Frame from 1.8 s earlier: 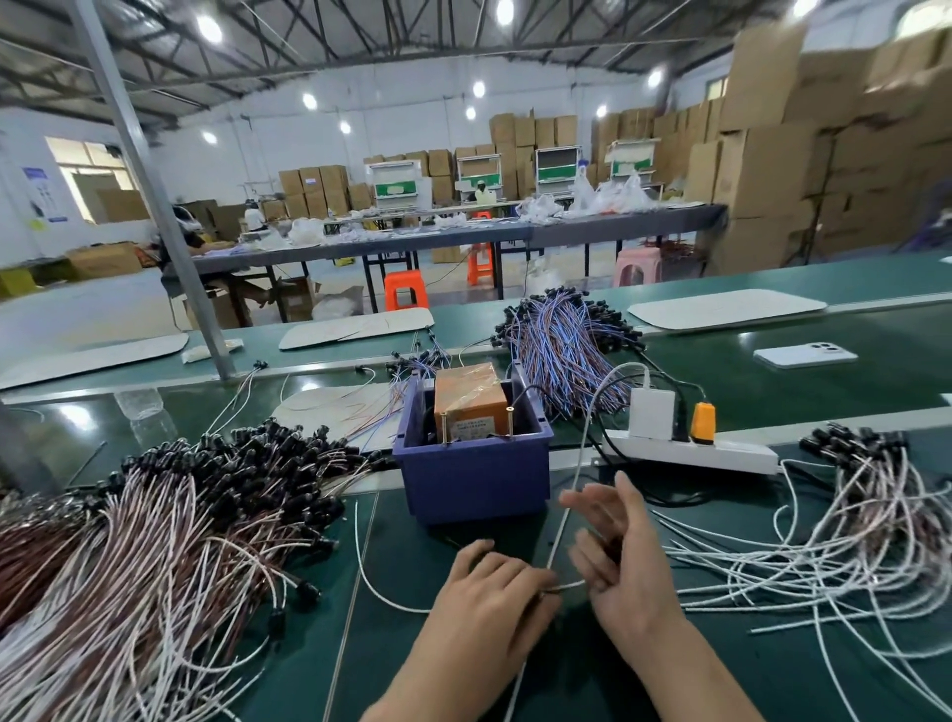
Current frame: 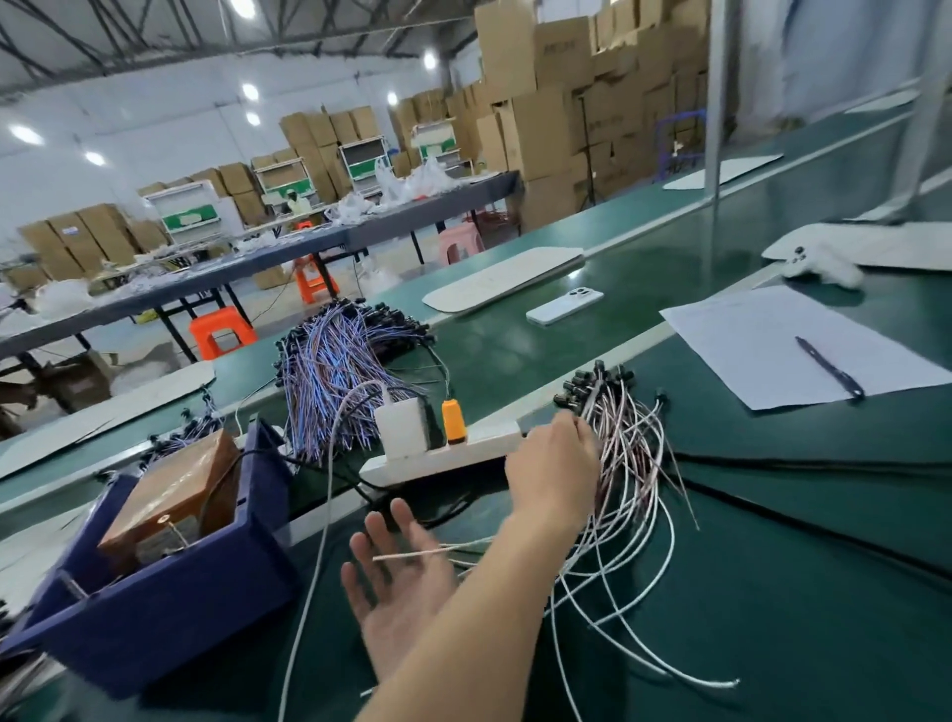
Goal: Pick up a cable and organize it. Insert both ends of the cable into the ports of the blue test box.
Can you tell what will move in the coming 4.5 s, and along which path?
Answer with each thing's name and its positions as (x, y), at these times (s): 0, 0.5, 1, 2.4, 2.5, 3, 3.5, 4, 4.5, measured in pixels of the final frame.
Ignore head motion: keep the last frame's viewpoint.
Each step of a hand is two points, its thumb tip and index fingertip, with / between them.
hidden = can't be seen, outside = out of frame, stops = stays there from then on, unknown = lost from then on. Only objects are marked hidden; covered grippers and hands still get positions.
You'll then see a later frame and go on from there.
left hand: (577, 414)/(575, 436) (611, 447)/(603, 429) (51, 720)/(83, 699) outside outside outside/(189, 656) outside/(216, 677) outside/(107, 666) outside/(69, 683)

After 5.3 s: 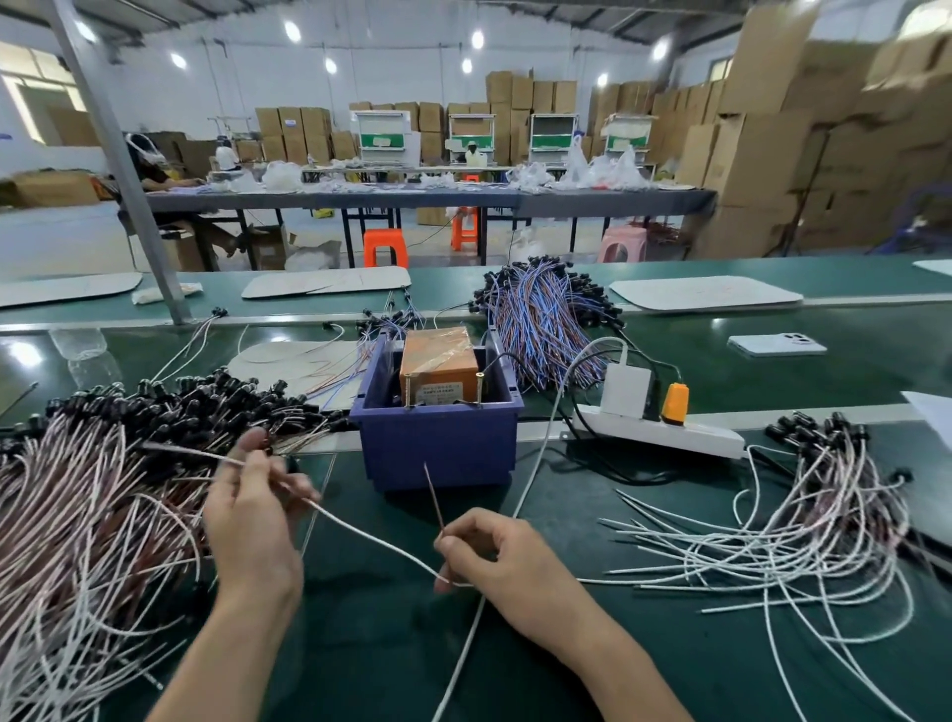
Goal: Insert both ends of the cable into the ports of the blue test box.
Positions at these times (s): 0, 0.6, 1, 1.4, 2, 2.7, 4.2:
white and brown cable with black socket: (379, 542) (438, 663) (439, 650) (444, 617) stops
left hand: (255, 451)/(265, 430) (351, 471)/(379, 455) (364, 465)/(370, 459) (375, 437)/(382, 442) (381, 435)/(389, 439) (388, 437)/(395, 438) (365, 434)/(375, 438)
right hand: (438, 541)/(434, 552) (496, 480)/(481, 480) (506, 468)/(501, 444) (493, 449)/(492, 416) (491, 451)/(487, 429) (488, 453)/(483, 432) (489, 460)/(483, 438)

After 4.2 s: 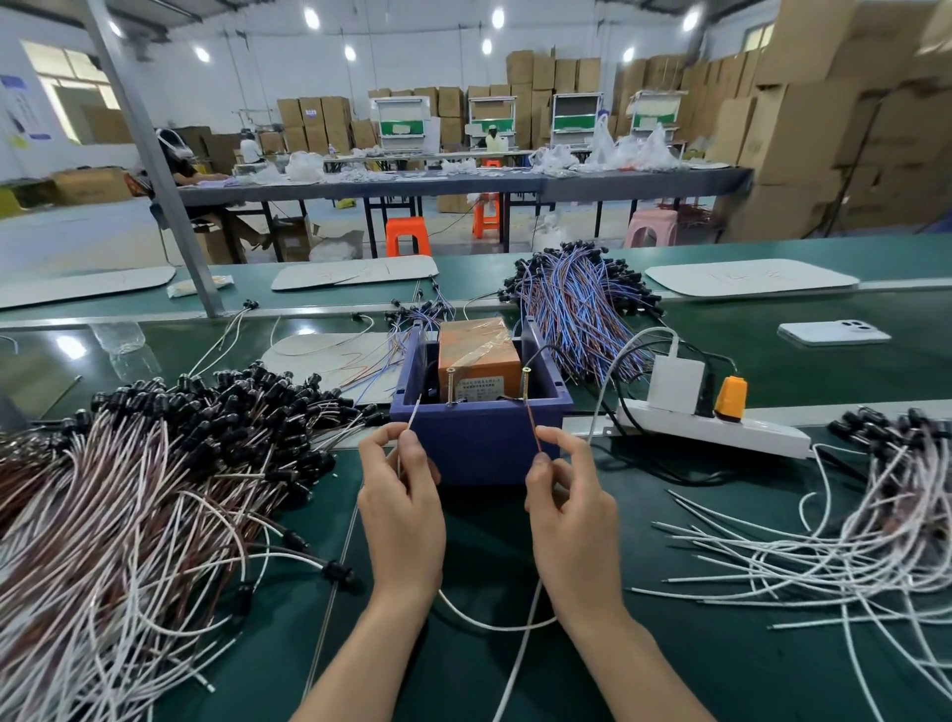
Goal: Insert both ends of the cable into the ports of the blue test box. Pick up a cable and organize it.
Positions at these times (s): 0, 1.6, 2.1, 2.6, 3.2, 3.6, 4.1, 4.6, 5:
white and brown cable with black socket: (497, 628) (720, 556) hidden hidden hidden hidden hidden hidden hidden
white and brown cable with black socket: hidden hidden hidden hidden hidden (269, 541) (407, 588) (452, 521) (466, 523)
left hand: (407, 432)/(418, 436) (770, 470)/(763, 457) unknown
right hand: (540, 461)/(532, 437) (950, 548)/outside unknown

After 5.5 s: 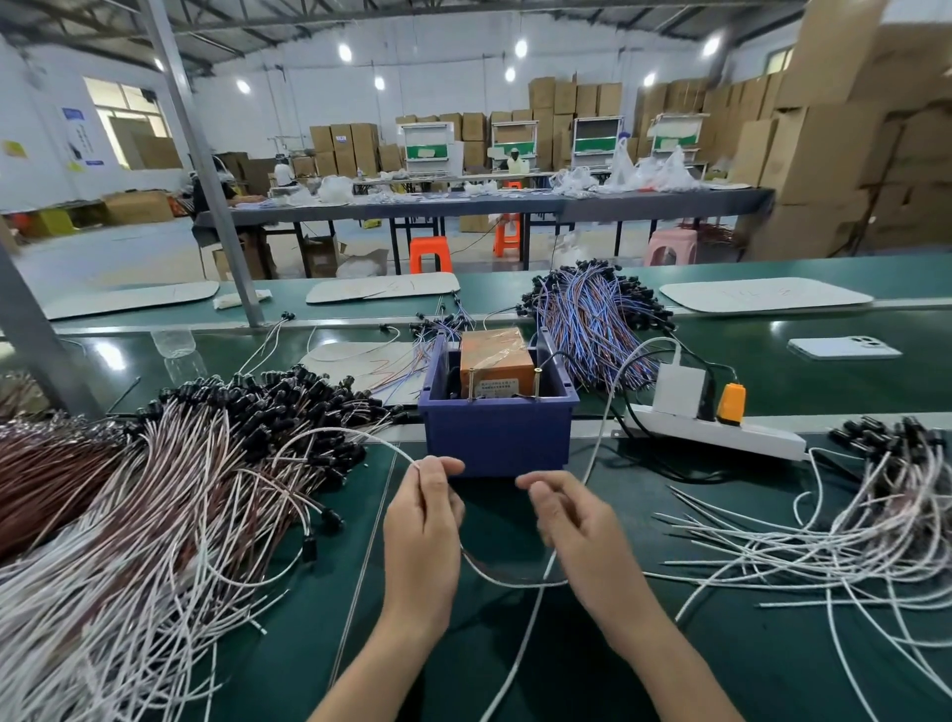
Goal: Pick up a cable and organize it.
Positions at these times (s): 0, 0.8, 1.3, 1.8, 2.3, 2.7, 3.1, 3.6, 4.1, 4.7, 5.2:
white and brown cable with black socket: (473, 566) (452, 489) (462, 574) (464, 596) (479, 591) (477, 558) (475, 558) (476, 567) stops
left hand: (428, 456)/(465, 467) (398, 445)/(416, 420) (398, 457)/(409, 423) (409, 477)/(430, 494) (459, 469)/(460, 479) (434, 434)/(443, 453) (403, 435)/(429, 451) (418, 431)/(445, 445) stops
right hand: (536, 485)/(514, 489) (495, 510)/(487, 527) (543, 478)/(510, 493) (565, 471)/(560, 451) (567, 454)/(549, 443) (573, 434)/(567, 417) (562, 434)/(558, 432) (556, 436)/(550, 427) stops

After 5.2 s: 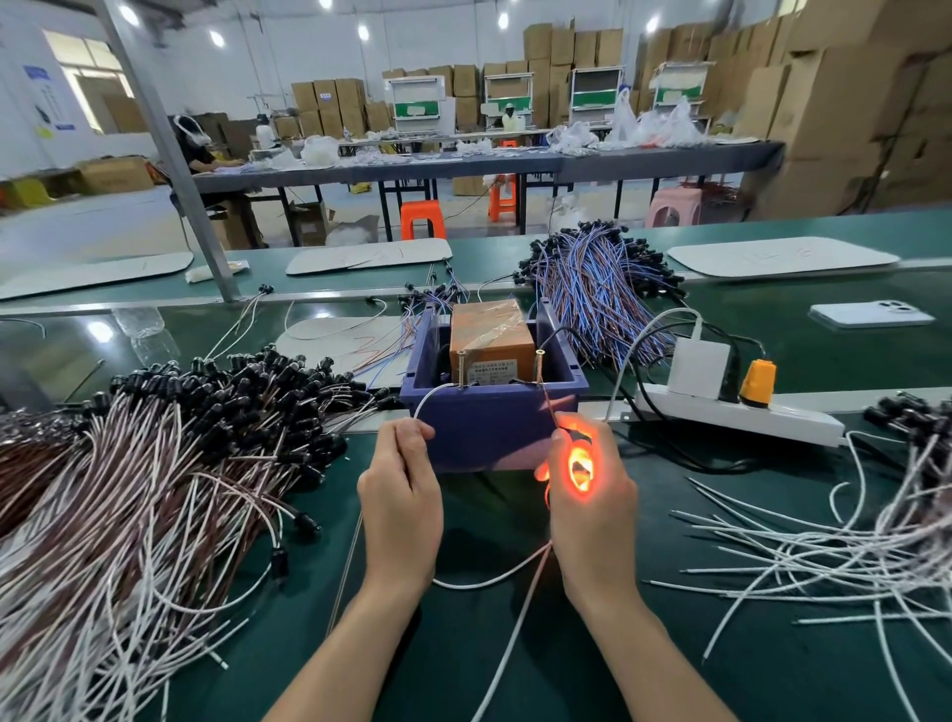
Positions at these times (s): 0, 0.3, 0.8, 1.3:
left hand: (402, 423)/(431, 440) (403, 424)/(432, 441) (377, 423)/(412, 432) (360, 445)/(322, 416)
right hand: (558, 433)/(553, 420) (567, 439)/(554, 414) (560, 435)/(553, 425) (567, 462)/(554, 442)

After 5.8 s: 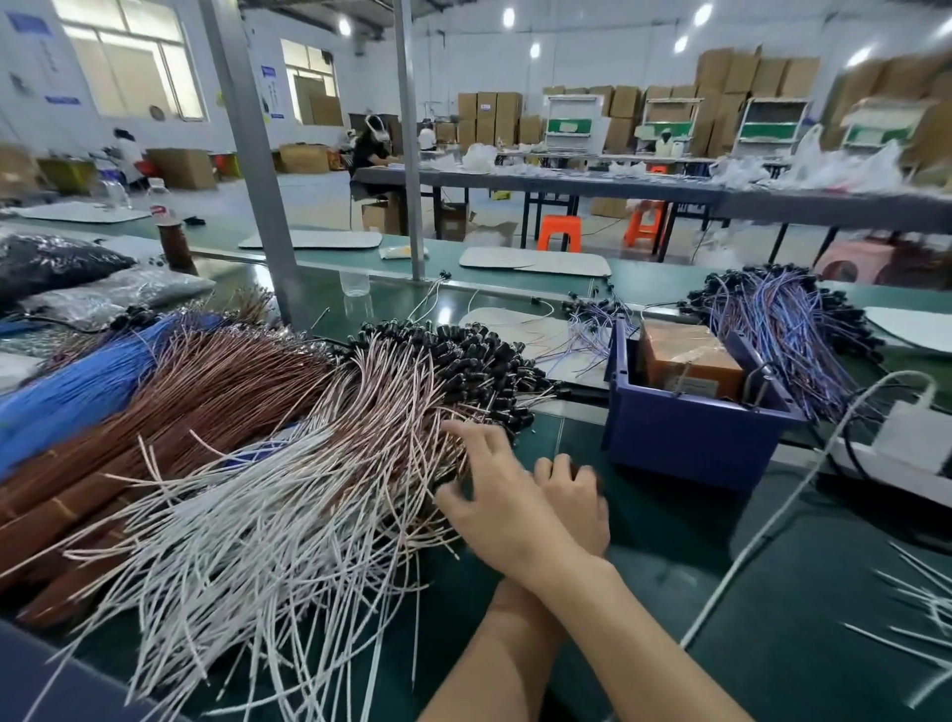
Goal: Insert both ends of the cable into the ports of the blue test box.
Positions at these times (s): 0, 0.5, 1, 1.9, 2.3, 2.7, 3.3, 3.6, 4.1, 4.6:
white and brown cable with black socket: hidden hidden (494, 417) (636, 484) (638, 503) (635, 498) (609, 479) (598, 497) (610, 514) (607, 515)

